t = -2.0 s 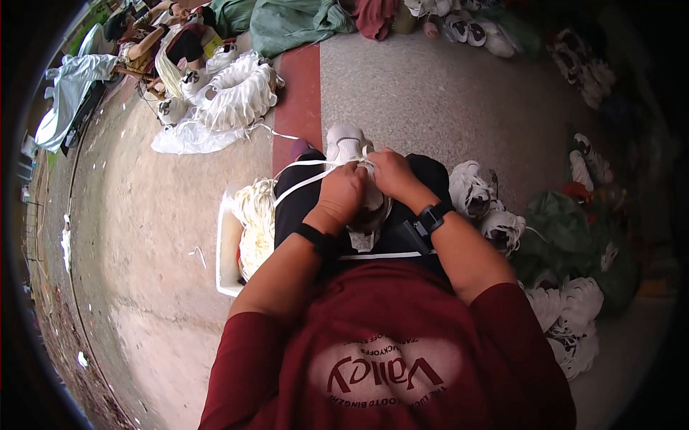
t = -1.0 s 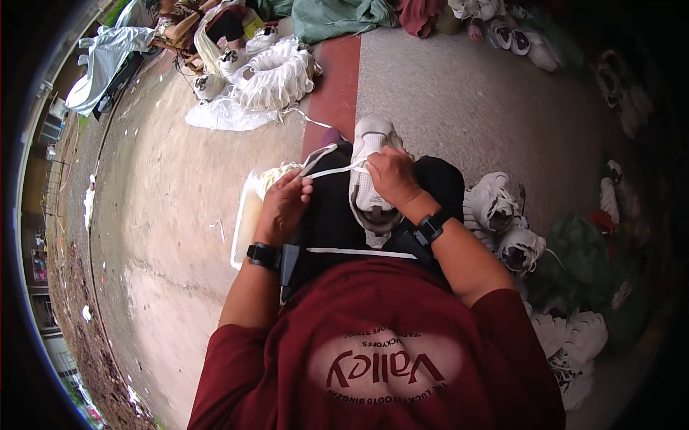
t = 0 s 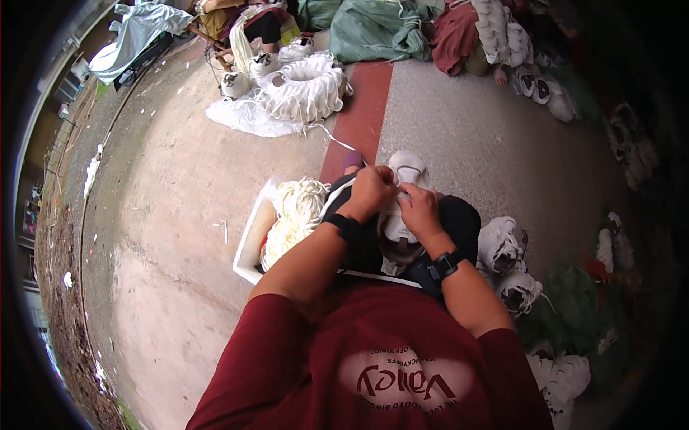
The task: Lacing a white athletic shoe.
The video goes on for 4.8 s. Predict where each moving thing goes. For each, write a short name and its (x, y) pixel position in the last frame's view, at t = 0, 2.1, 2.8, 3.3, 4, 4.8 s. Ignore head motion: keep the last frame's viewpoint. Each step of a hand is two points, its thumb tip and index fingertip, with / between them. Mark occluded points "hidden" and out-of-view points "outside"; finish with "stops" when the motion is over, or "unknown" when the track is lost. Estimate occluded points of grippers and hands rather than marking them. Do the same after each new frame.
white athletic shoe: (399, 211) (410, 214) (413, 217) (413, 217) (410, 204) (408, 206)
flat white shoelace: (394, 187) (425, 209) (410, 205) (410, 206) (425, 206) (516, 217)
left hand: (393, 186)/(389, 184) (396, 255)/(399, 251) (407, 216)/(406, 218) (401, 222)/(402, 222) (404, 242)/(417, 225) (396, 175)/(390, 174)
right hand: (400, 198)/(401, 187) (470, 193)/(465, 193) (407, 225)/(405, 239) (403, 230)/(405, 245) (446, 171)/(444, 187) unknown

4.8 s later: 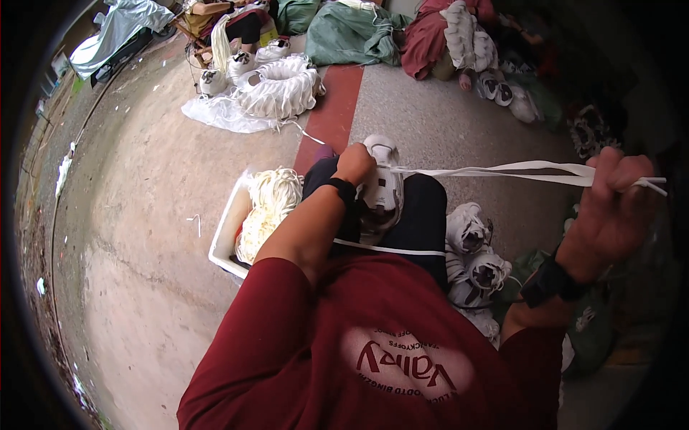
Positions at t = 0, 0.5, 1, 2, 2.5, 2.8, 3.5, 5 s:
flat white shoelace: (479, 171) (473, 187) (469, 188) (467, 182) (473, 176) (470, 176) (408, 167) (360, 203)
left hand: (369, 159)/(363, 158) (373, 166)/(371, 168) (374, 155)/(374, 158) (364, 155)/(363, 154) (367, 146)/(371, 153) (371, 164)/(362, 164) (400, 196)/(390, 192) (405, 209)/(393, 210)
right hand: (638, 193)/(620, 184) (615, 179)/(594, 173) (600, 174)/(573, 172) (605, 181)/(573, 174) (609, 179)/(583, 168) (609, 178)/(578, 174) (528, 122)/(487, 109) (395, 170)/(394, 168)

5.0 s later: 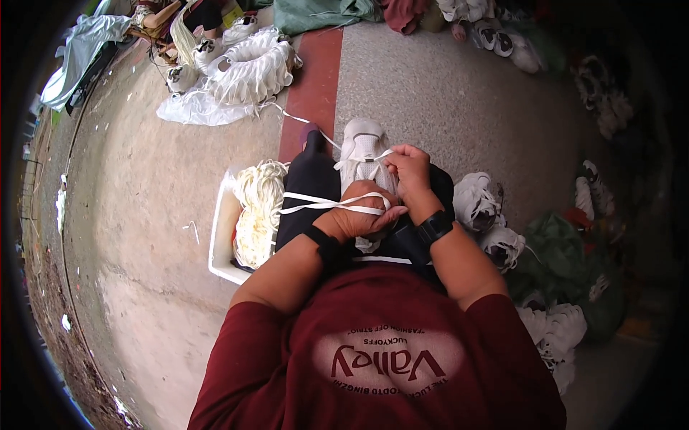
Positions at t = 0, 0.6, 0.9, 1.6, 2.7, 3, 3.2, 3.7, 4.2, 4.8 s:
flat white shoelace: (350, 204) (346, 203) (363, 234) (358, 237) (351, 232) (348, 230) (351, 232) (366, 168) (369, 166) (371, 161)
left hand: (403, 211)/(388, 212) (406, 217)/(389, 215) (426, 273)/(402, 273) (415, 286)/(403, 278) (429, 305)/(406, 291) (428, 301)/(405, 287) (425, 298)/(403, 283) (165, 222)/(181, 237) (300, 185)/(301, 168) (284, 187)/(286, 173)
right hand: (388, 156)/(387, 153) (364, 153)/(379, 162) (363, 156)/(378, 159) (363, 148)/(379, 153) (364, 185)/(370, 171) (369, 168)/(367, 162) (387, 140)/(381, 149) (506, 178)/(497, 190) (423, 179)/(422, 168) (451, 179)/(451, 178)

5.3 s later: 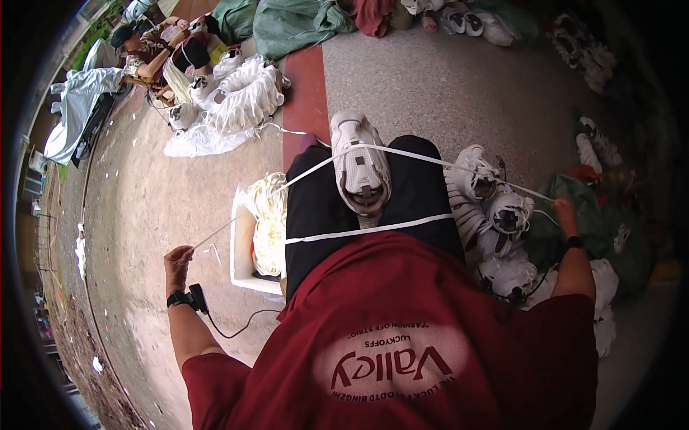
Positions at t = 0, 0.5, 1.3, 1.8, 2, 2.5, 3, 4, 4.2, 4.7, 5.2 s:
flat white shoelace: (360, 146) (359, 148) (356, 145) (351, 147) (354, 147) (366, 140) (340, 150) (342, 148) (317, 148) (338, 151) (370, 131)
left hand: (192, 251)/(192, 250) (226, 255)/(222, 263) (337, 161)/(334, 164) (339, 159)/(336, 164) (346, 157)/(346, 161) (370, 147)/(362, 151) (336, 181)/(332, 184) (342, 150)/(336, 151) (348, 156)/(341, 157) (342, 161)/(341, 161) (359, 159)/(352, 157)
right hand: (554, 203)/(554, 206) (504, 204)/(507, 207) (368, 144)/(373, 146) (367, 140)/(368, 141) (364, 143)/(371, 144) (373, 147)/(373, 146) (364, 149)/(367, 147) (351, 155)/(353, 154) (351, 153)/(352, 152) (347, 156)/(348, 155) (402, 111)/(401, 118)

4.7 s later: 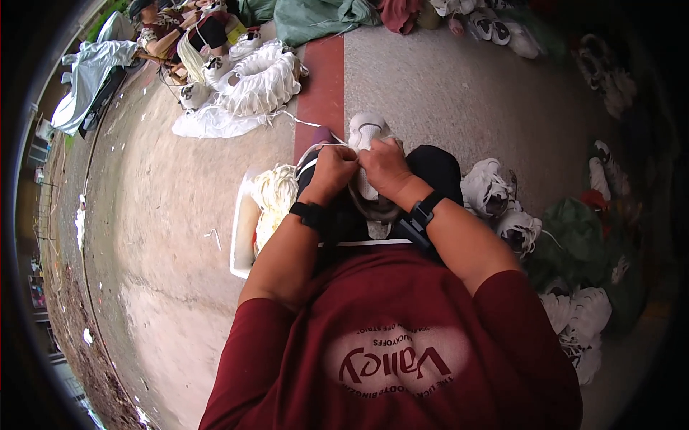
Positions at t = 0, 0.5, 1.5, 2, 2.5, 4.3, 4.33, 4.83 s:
flat white shoelace: (354, 154) (391, 138) (412, 156) (374, 156) stops
left hand: (357, 164)/(356, 164) (376, 165)/(369, 162) (350, 162)/(342, 161) (267, 195)/(266, 190) (359, 154)/(353, 157) (352, 153)/(344, 156) (351, 154)/(342, 157) (298, 164)/(294, 163)
right hand: (364, 160)/(365, 159) (427, 120)/(425, 127) (528, 153)/(528, 158) (470, 163)/(473, 161) (389, 143)/(388, 146) (395, 153)/(400, 161) (395, 154)/(399, 163) (444, 157)/(446, 153)

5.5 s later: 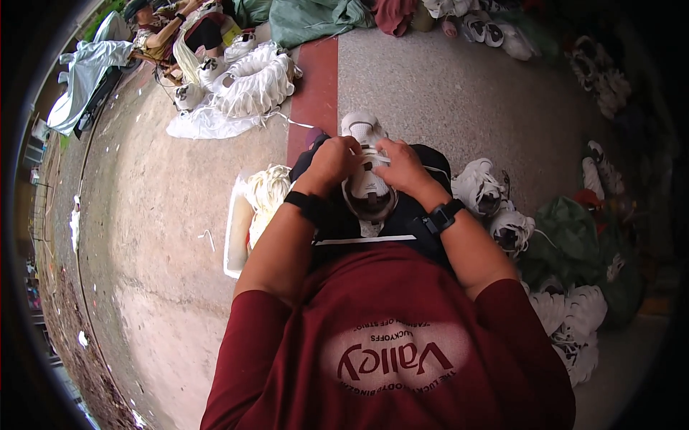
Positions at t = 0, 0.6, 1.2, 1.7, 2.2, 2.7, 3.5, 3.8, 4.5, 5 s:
left hand: (359, 158)/(356, 151) (357, 160)/(349, 158) (358, 156)/(351, 149) (350, 156)/(347, 152) (347, 165)/(347, 155) (356, 174)/(347, 152) (359, 152)/(357, 149) (356, 157)/(349, 155) (352, 157)/(346, 156) (366, 142)/(365, 137)
right hand: (378, 168)/(380, 148) (379, 169)/(384, 150) (380, 169)/(384, 148) (377, 170)/(384, 148) (390, 157)/(394, 153) (388, 167)/(391, 148) (384, 165)/(387, 160) (381, 169)/(385, 158) (378, 175)/(384, 159) (378, 175)/(380, 158)

